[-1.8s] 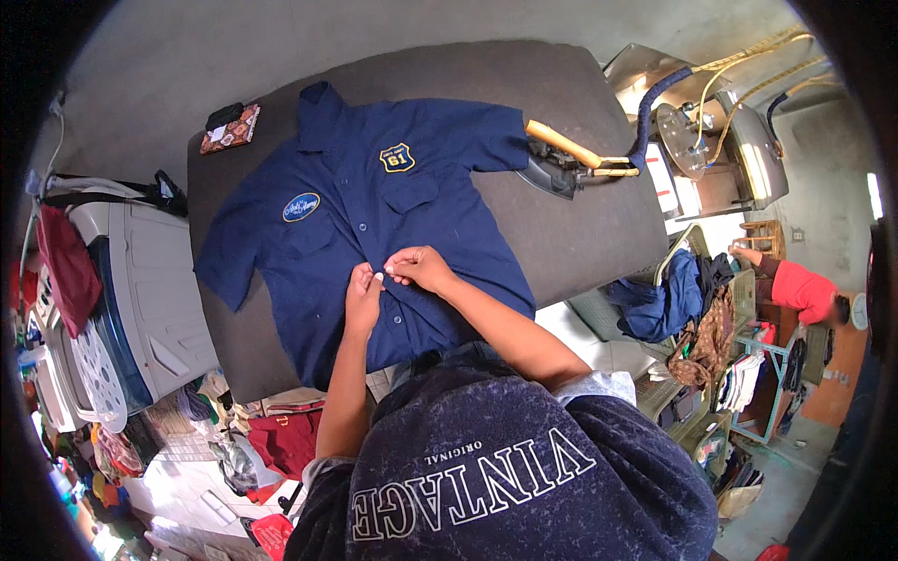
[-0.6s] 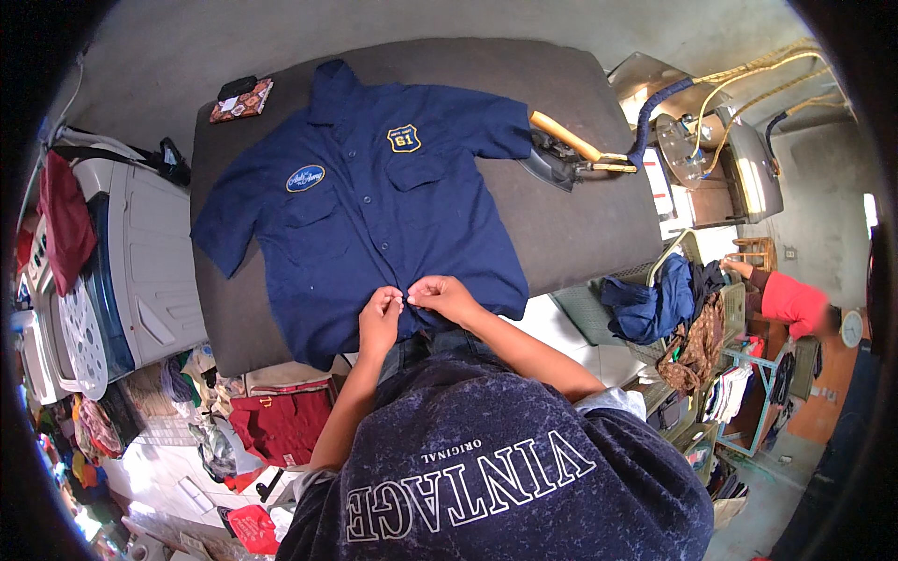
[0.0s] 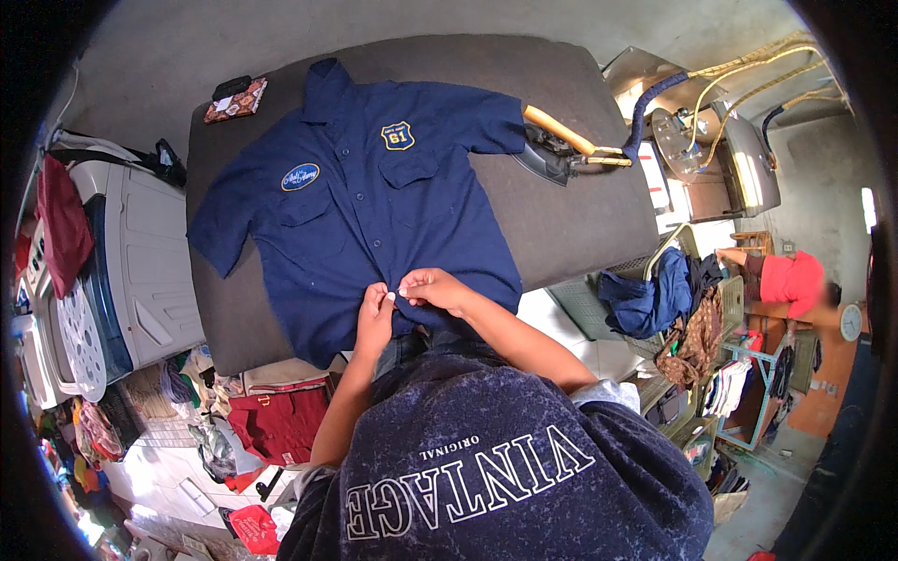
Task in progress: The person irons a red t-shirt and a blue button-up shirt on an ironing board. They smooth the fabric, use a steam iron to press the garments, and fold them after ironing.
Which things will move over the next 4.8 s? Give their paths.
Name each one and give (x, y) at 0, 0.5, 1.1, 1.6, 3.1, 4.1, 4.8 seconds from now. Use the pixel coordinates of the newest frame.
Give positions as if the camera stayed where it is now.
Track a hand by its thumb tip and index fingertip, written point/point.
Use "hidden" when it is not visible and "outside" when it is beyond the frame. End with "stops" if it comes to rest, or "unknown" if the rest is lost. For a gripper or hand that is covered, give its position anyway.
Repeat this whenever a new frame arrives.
navy blue button-up shirt: (370, 217) (368, 211) (362, 193) (362, 201) (364, 207) (375, 249) (367, 265)
left hand: (391, 294)/(390, 289) (279, 304)/(259, 300) (334, 256)/(334, 246) (378, 263)/(376, 259) (379, 271)/(370, 259) (284, 328)/(269, 326) (312, 166)/(310, 154)
right hand: (401, 292)/(400, 293) (485, 234)/(497, 222) (408, 244)/(407, 234) (398, 253)/(400, 248) (390, 264)/(387, 263) (497, 267)/(511, 258) (329, 164)/(333, 152)

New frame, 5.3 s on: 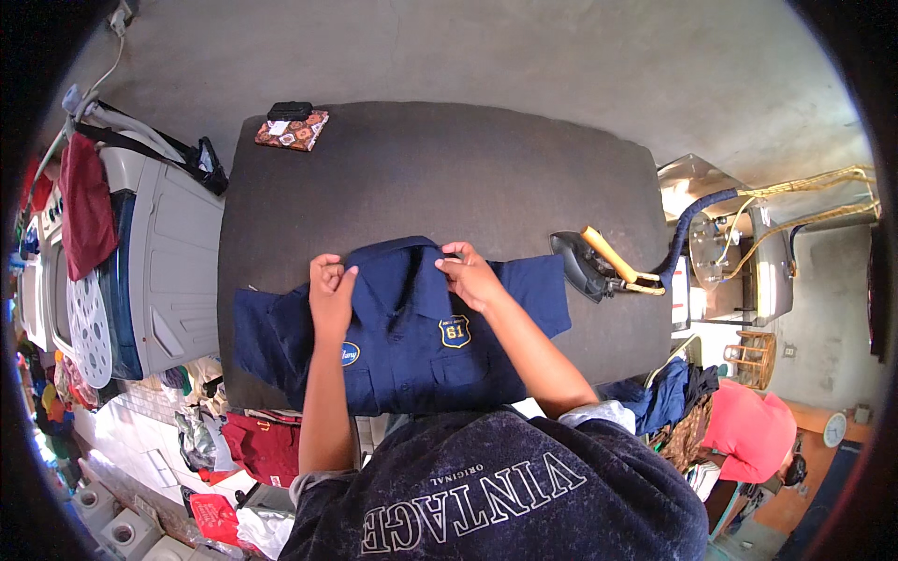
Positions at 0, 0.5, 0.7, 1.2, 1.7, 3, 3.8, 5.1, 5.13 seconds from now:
navy blue button-up shirt: (404, 341) (402, 341) (400, 338) (401, 344) (397, 352) (404, 352) (334, 350) (406, 337) (406, 337)
steam iron with yellow handle: (591, 264) (591, 264) (591, 264) (591, 264) (591, 264) (509, 286) (604, 291) stops
left hand: (352, 268)/(347, 264) (320, 276)/(327, 275) (343, 267)/(331, 257) (264, 317)/(262, 310) (279, 331)/(267, 312) (386, 328)/(368, 304) (317, 217)/(307, 187) (420, 299)/(413, 266) (438, 307)/(429, 267)
right hand: (437, 262)/(438, 251) (431, 250)/(430, 253) (422, 255)/(432, 243) (503, 278)/(502, 263) (580, 258)/(607, 236) (508, 263)/(527, 258) (458, 426)/(455, 403) (486, 306)/(498, 283) (486, 295)/(504, 267)

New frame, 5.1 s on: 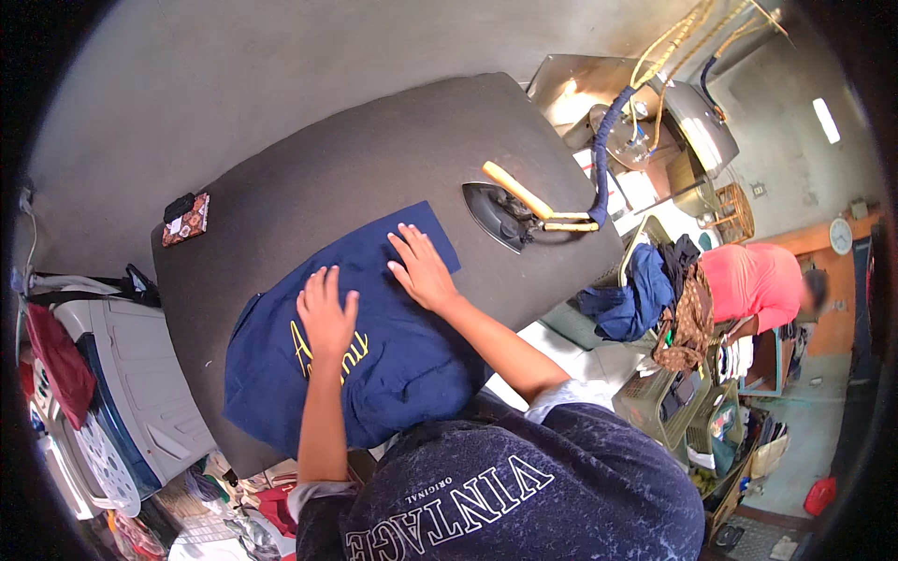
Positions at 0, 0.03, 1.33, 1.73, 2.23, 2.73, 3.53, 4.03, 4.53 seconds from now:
navy blue button-up shirt: (358, 344) (358, 343) (358, 343) (358, 338) (362, 311) (361, 311) (463, 304) (505, 311) (553, 127)
steam iron with yellow handle: (505, 210) (505, 210) (385, 259) (438, 211) (519, 198) stops
left hand: (341, 301)/(320, 275) (362, 301)/(336, 270) (299, 345)/(276, 341) (296, 374)/(277, 370) (353, 196)/(340, 185) (280, 298)/(271, 294) (376, 246)/(383, 215) (320, 286)/(335, 283) outside
right hand: (396, 278)/(397, 253) (396, 269)/(399, 237) (370, 248)/(386, 233) (426, 188)/(446, 179) (442, 244)/(447, 244) (401, 337)/(409, 318) (528, 268)/(518, 262) (671, 259)/(668, 253) (769, 110)/(771, 110)

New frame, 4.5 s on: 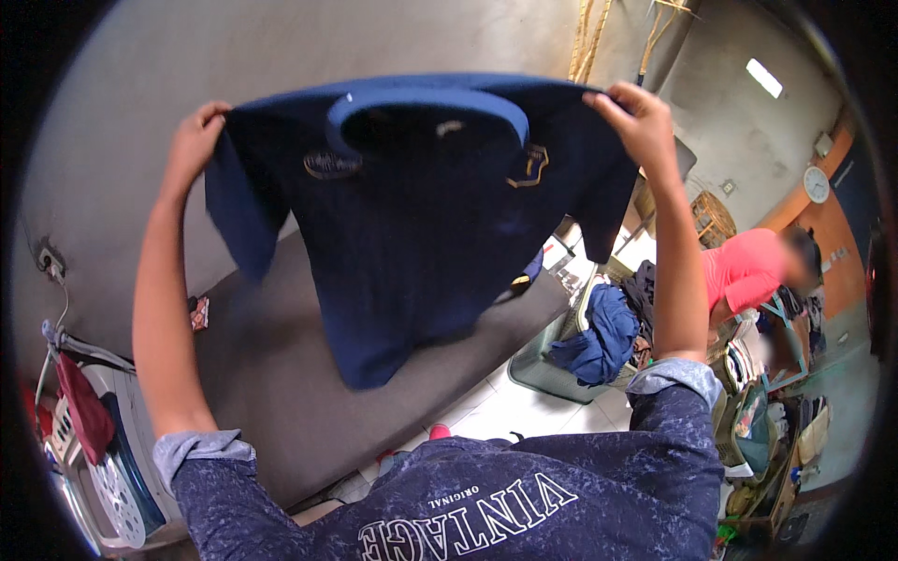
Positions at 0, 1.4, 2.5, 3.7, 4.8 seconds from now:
navy blue button-up shirt: (421, 210) (300, 371) (328, 387) (327, 367) (326, 374)
steam iron with yellow handle: (449, 276) (449, 276) (449, 276) (449, 276) (238, 381)
left hand: (219, 117)/(226, 110) (230, 470)/(245, 477) (203, 396)/(202, 400) (265, 434)/(246, 422) (222, 416)/(222, 423)
right hand: (591, 98)/(604, 97) (419, 330)/(438, 326) (348, 269)/(343, 262) (426, 316)/(432, 282) (217, 392)/(217, 373)

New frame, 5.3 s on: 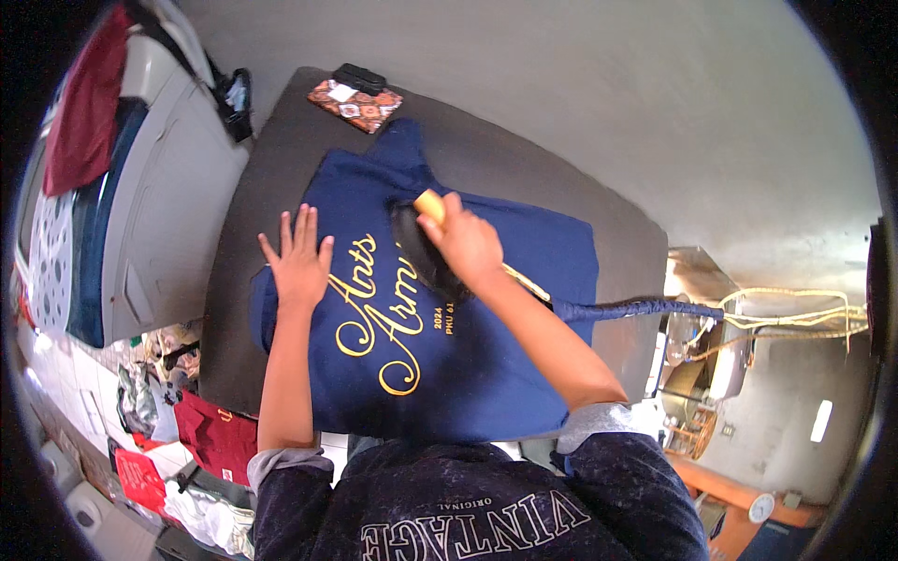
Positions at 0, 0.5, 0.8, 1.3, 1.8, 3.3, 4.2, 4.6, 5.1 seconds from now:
navy blue button-up shirt: (435, 302) (435, 302) (435, 302) (435, 302) (435, 302) (432, 309) (419, 289) (432, 320) (430, 283)
steam iron with yellow handle: (435, 252) (575, 259) (500, 308) (566, 341) (433, 367) (310, 404) (595, 339) (617, 348) (617, 348)
left hand: (319, 239)/(307, 208) (313, 238)/(307, 206) (324, 259)/(315, 225) (350, 365)/(342, 333) (318, 377)/(302, 348) (299, 416)/(291, 412) (312, 430)/(308, 419) (326, 490)/(322, 470) (279, 330)/(268, 337)
right hand: (423, 219)/(452, 213) (597, 224)/(610, 239) (508, 282)/(532, 282) (584, 317)/(591, 320) (403, 372)/(424, 353) (276, 396)/(286, 371) (610, 321)/(623, 324) (555, 426)/(559, 409) (579, 338)/(576, 343)

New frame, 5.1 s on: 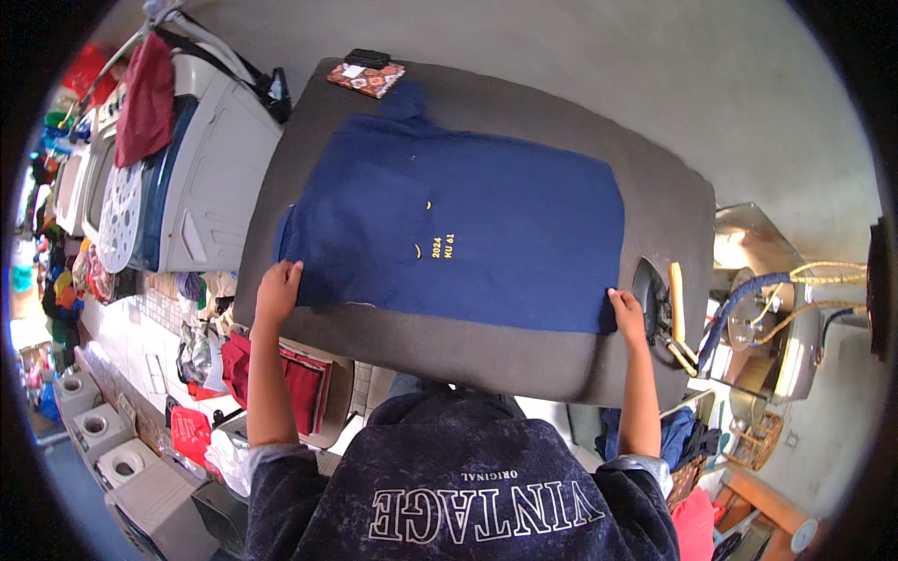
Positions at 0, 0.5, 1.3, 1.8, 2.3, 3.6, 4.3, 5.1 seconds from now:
steam iron with yellow handle: (659, 306) (659, 306) (659, 306) (657, 304) (602, 298) (646, 301) stops
left hand: (299, 264)/(292, 273) (304, 274)/(294, 276) (341, 253)/(332, 232) (290, 300)/(279, 285) (298, 294)/(295, 295) (287, 296)/(274, 284) (329, 223)/(333, 230) (326, 134)/(319, 145)
right hand: (610, 291)/(610, 298) (602, 292)/(608, 291) (567, 284)/(592, 269) (668, 280)/(693, 282) (608, 268)/(620, 261) (629, 257)/(650, 236) (418, 296)/(396, 272) (618, 193)/(621, 182)

